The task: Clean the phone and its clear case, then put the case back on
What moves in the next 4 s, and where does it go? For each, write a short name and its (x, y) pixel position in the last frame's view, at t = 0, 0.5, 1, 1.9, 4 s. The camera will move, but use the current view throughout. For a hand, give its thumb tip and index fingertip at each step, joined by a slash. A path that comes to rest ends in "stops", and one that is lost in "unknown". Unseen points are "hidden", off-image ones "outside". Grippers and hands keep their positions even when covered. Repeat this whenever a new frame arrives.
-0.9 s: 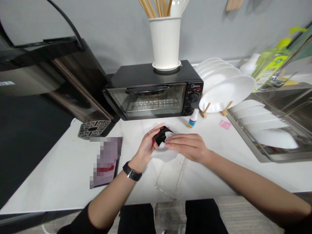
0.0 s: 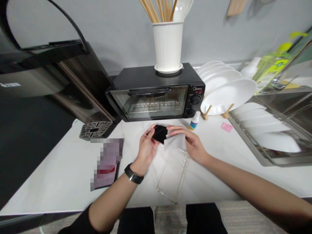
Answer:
lilac smartphone: (168, 138) (160, 137) (163, 145) (164, 138) (174, 134)
grey cleaning cloth: (175, 143) (173, 141) (171, 142) (171, 141) (185, 130)
left hand: (157, 128)/(155, 125) (155, 126)/(146, 117) (152, 137)/(156, 123) (161, 127)/(153, 118) (177, 144)/(166, 122)
right hand: (178, 142)/(168, 136) (173, 138)/(169, 128) (170, 143)/(172, 151) (169, 144)/(166, 150) (180, 126)/(177, 130)

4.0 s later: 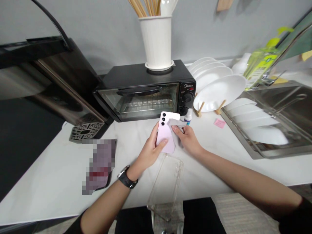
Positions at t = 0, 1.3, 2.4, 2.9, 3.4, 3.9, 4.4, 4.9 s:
lilac smartphone: (167, 133) (160, 140) (161, 146) (161, 145) (161, 145) (160, 146) (162, 148) (157, 138)
grey cleaning cloth: (177, 127) (181, 129) (176, 130) (177, 128) (175, 128) (174, 130) (175, 129) (170, 132)
left hand: (170, 142)/(159, 120) (158, 141)/(160, 128) (161, 143)/(165, 134) (160, 142)/(161, 137) (160, 141)/(161, 137) (159, 141)/(160, 139) (161, 143)/(162, 142) (153, 135)/(149, 135)
right hand: (172, 124)/(170, 128) (174, 122)/(174, 131) (170, 128)/(171, 133) (172, 127)/(171, 132) (171, 128)/(169, 129) (167, 134)/(170, 132) (168, 129)/(172, 134) (168, 131)/(165, 133)

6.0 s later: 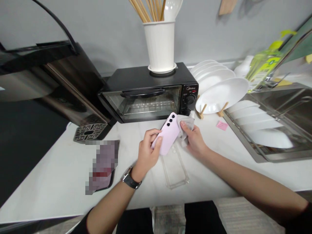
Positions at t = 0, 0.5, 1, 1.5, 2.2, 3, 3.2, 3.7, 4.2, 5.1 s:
lilac smartphone: (167, 133) (173, 144) (174, 168) (174, 164) (175, 164) (175, 163) (174, 164) (178, 164) (179, 167) (179, 168)
grey cleaning cloth: (185, 127) (190, 142) (211, 149) (180, 159) (164, 166) (168, 173) (174, 155) (162, 174) (163, 175) (174, 161)
left hand: (159, 136)/(159, 132) (171, 160)/(164, 153) (161, 175)/(173, 168) (174, 187)/(174, 163) (170, 181)/(154, 150) (168, 180)/(154, 149) (170, 182)/(156, 150) (167, 180)/(151, 149) (168, 182)/(153, 152) (168, 185)/(156, 154)
right hand: (178, 124)/(176, 126) (185, 136)/(181, 134) (207, 153)/(199, 143) (190, 166)/(182, 154) (166, 193)/(163, 162) (162, 215)/(168, 165) (162, 194)/(169, 157) (156, 205)/(157, 170) (161, 205)/(157, 175) (172, 193)/(171, 166)

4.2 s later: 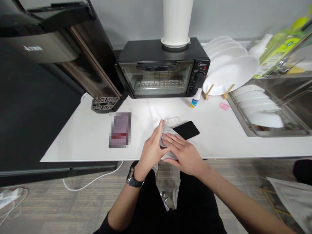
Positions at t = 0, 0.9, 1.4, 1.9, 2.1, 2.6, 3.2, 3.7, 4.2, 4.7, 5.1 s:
grey cleaning cloth: (169, 139) (178, 130) (172, 139) (172, 142) (180, 128) (186, 123) (170, 136) (169, 136) (184, 124) (170, 137) (168, 137)
left hand: (172, 145)/(162, 120) (172, 147)/(165, 121) (169, 148)/(169, 124) (170, 148)/(167, 122) (170, 147)/(167, 122) (169, 147)/(165, 121) (169, 146)/(161, 119) stops
right hand: (166, 158)/(164, 139) (175, 151)/(175, 133) (175, 157)/(169, 142) (172, 159)/(168, 140) (183, 148)/(179, 134) (181, 145)/(180, 128) (165, 159)/(165, 135) (171, 155)/(170, 133) (174, 149)/(177, 130) (167, 158)/(171, 133) (163, 159)/(168, 135)

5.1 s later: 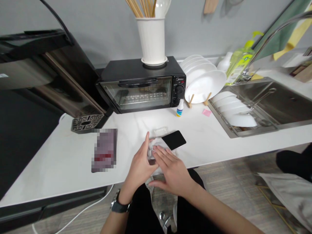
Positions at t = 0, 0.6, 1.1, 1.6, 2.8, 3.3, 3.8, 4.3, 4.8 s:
lilac smartphone: (168, 144) (167, 146) (170, 143) (166, 153) (162, 143) (161, 142) stops
grey cleaning cloth: (158, 151) (192, 132) (192, 132) (192, 132) (192, 132) (192, 132) (192, 132) (190, 132) (159, 137)
left hand: (158, 159)/(147, 133) (157, 160)/(151, 136) (164, 165)/(150, 140) (163, 165)/(154, 137) (164, 160)/(162, 142) (164, 160)/(162, 141) (163, 155)/(158, 134) (166, 157)/(151, 131) (167, 157)/(148, 130)
right hand: (154, 176)/(157, 149) (175, 151)/(170, 136) (170, 147)/(160, 144) (169, 158)/(157, 158) (166, 137)/(162, 124) (164, 142)/(162, 124) (162, 155)/(162, 129) (184, 133)/(179, 130) (159, 158)/(155, 136)

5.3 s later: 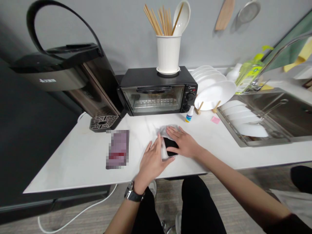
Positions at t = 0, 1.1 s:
grey cleaning cloth: (169, 132) (171, 147)
right hand: (166, 158)/(163, 135) (168, 166)/(163, 147)

